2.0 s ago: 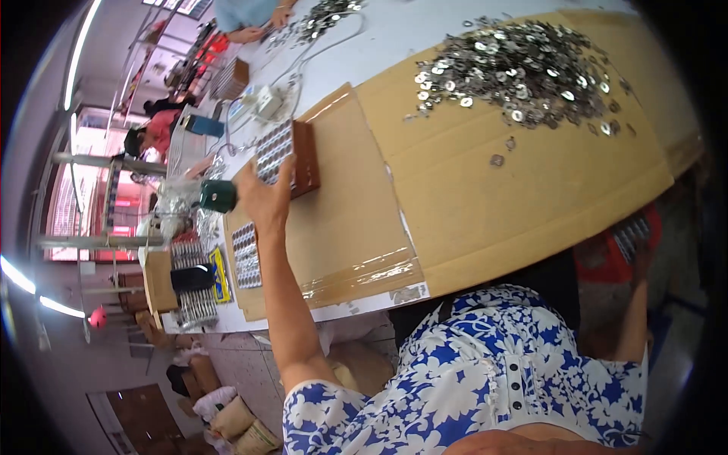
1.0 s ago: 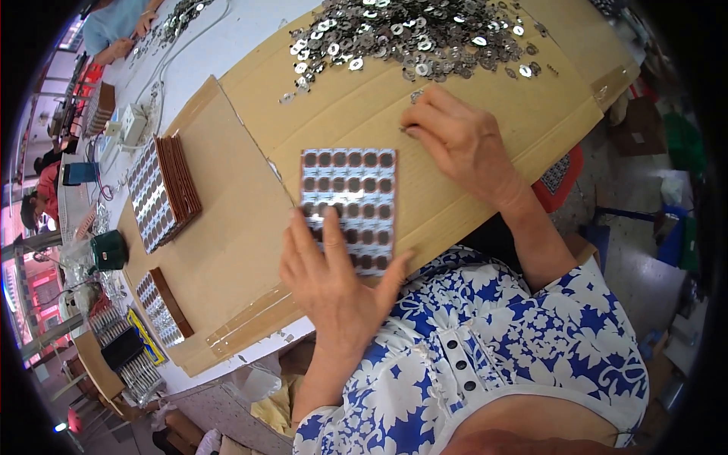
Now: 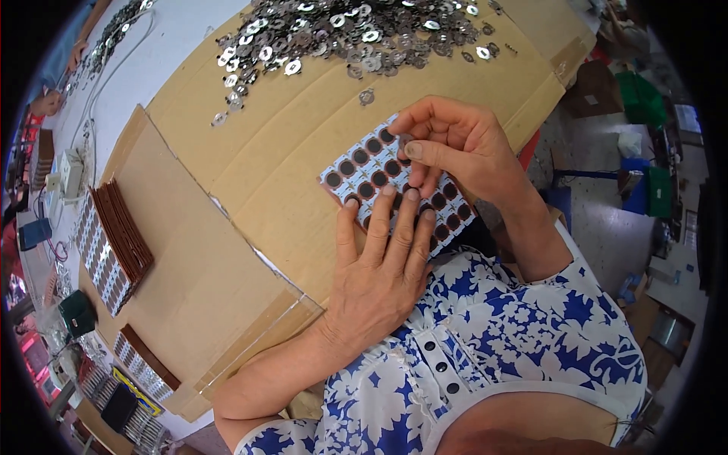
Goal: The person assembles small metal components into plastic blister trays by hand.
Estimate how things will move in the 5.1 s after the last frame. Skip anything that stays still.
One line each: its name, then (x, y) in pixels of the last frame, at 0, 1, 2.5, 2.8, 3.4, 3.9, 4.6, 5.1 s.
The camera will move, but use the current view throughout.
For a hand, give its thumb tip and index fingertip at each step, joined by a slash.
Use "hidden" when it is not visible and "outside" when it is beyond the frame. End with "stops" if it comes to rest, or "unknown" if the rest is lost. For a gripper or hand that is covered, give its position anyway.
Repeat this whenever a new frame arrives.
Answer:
small metal disc with tabs: (404, 141) (350, 175) (335, 191) stops
small metal disc with tabs: (366, 98) (366, 98) (352, 168) (353, 164) (349, 177) stops
small metal disc with tabs: hidden hidden hidden hidden (365, 66) (337, 108) (297, 131) (297, 131)
left hand: (422, 270)/(424, 214) (435, 268)/(441, 223) (434, 262)/(435, 216) (435, 262)/(436, 217) (432, 261)/(436, 212) (427, 263)/(428, 216) (433, 268)/(430, 214) (441, 270)/(434, 215)
right hand: (408, 148)/(391, 134) (361, 171)/(356, 165) (364, 167)/(363, 159) (367, 163)/(366, 154) (381, 74)/(378, 59) (362, 105)/(350, 94) (338, 104)/(332, 97) (411, 135)/(392, 116)

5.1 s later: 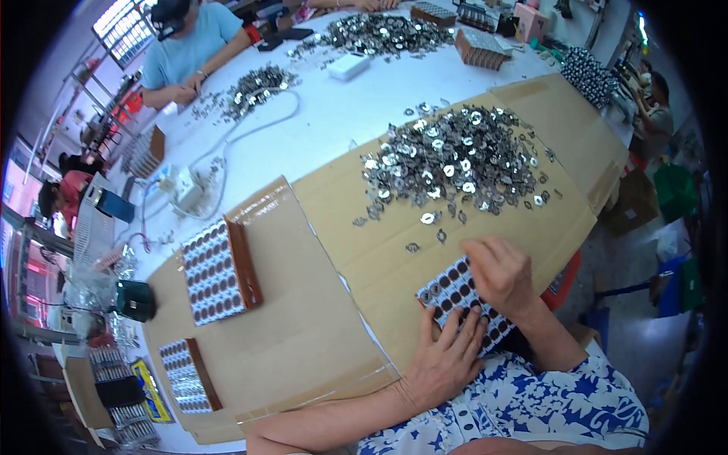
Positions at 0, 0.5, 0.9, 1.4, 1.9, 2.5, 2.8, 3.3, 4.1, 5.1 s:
blue-white tray sheet with dark round cells: (464, 307) (472, 298) (479, 305) (462, 309) stops
small metal disc with tabs: (441, 237) (441, 237) (441, 237) (441, 237) (441, 237) (441, 237) (441, 237) (443, 241) (443, 251) (454, 271)
right hand: (476, 262)/(466, 249) (499, 255)/(492, 247) (509, 259)/(508, 255) (452, 276)/(448, 270) (452, 280)/(450, 273) (450, 277)/(449, 274) (451, 278)/(446, 269) (451, 234)/(451, 230) (451, 246)/(446, 240) (459, 273)/(454, 265)

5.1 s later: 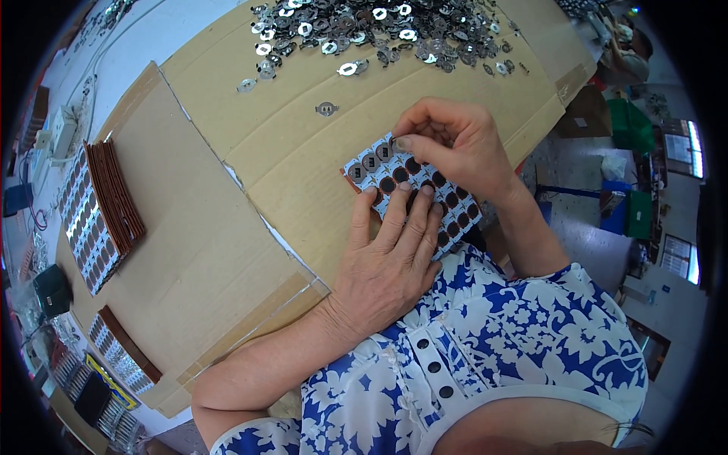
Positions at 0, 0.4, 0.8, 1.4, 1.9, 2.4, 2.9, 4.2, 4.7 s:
small metal disc with tabs: (326, 109) (326, 109) (326, 109) (326, 109) (331, 103) (407, 133) stops
small metal disc with tabs: hidden hidden hidden hidden hidden hidden hidden (436, 109) (439, 124)
right hand: (404, 145)/(395, 135) (408, 139)/(404, 133) (403, 144)/(400, 138) (403, 148)/(402, 144) (347, 102)/(327, 96) (417, 136)/(411, 128) (416, 137)/(410, 130) (439, 118)/(435, 118) (437, 134)/(445, 131)

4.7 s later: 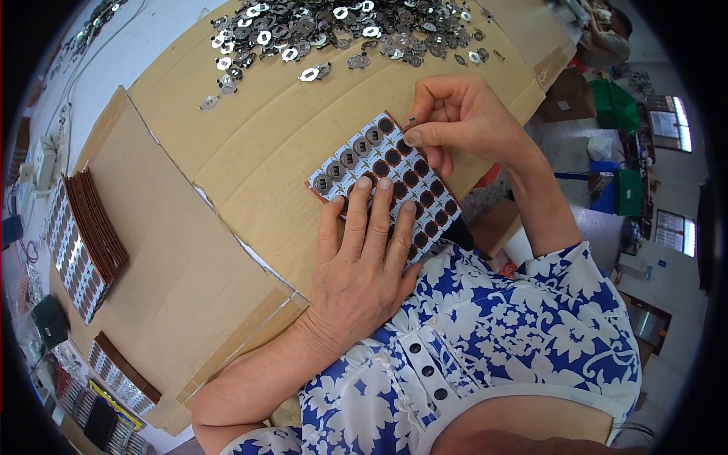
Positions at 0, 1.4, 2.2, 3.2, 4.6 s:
small metal disc with tabs: (409, 123) (386, 126) (389, 122) (385, 125) (380, 120)
right hand: (408, 134)/(417, 129) (393, 121)/(395, 117) (400, 122)/(386, 113) (392, 129)/(390, 122) (436, 94)/(436, 94)

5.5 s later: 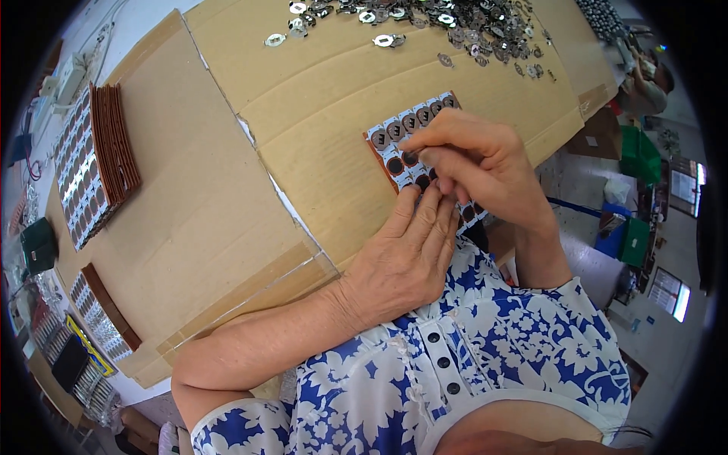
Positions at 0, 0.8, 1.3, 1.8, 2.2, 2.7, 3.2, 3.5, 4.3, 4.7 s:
small metal disc with tabs: (411, 152) (401, 170) (394, 163) stops
small metal disc with tabs: (445, 60) (445, 60) (438, 56) (455, 117) (409, 159) stops
small metal disc with tabs: hidden hidden hidden hidden hidden hidden hidden (465, 64) (436, 146) (430, 144)
small metal disc with tabs: hidden hidden hidden hidden hidden hidden (388, 38) (338, 110) stops
right hand: (430, 151)/(416, 148) (412, 170)/(408, 161) (450, 61)/(446, 54) (468, 122)/(457, 110) (421, 158)/(415, 149) (421, 161)/(416, 150) (404, 48)/(395, 37) (476, 68)/(468, 60) (446, 144)/(440, 133) (452, 146)/(439, 134)

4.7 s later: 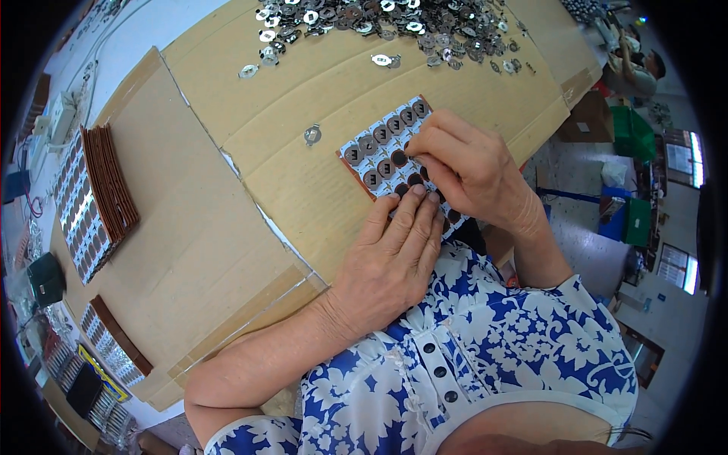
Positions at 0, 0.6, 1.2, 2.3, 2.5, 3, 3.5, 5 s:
blue-white tray sheet with dark round cells: (411, 171) (409, 169) (411, 171) (409, 171) (411, 171) (409, 170) (417, 189) (410, 170)
small metal disc with tabs: (312, 134) (312, 134) (312, 134) (312, 134) (312, 134) (312, 134) (311, 136) (421, 135)
right hand: (429, 154)/(413, 145) (407, 157)/(404, 147) (406, 160)/(406, 150) (426, 145)/(419, 140) (425, 141)/(423, 137) (420, 153)/(416, 144) (323, 140)/(318, 128) (428, 128)/(420, 121)

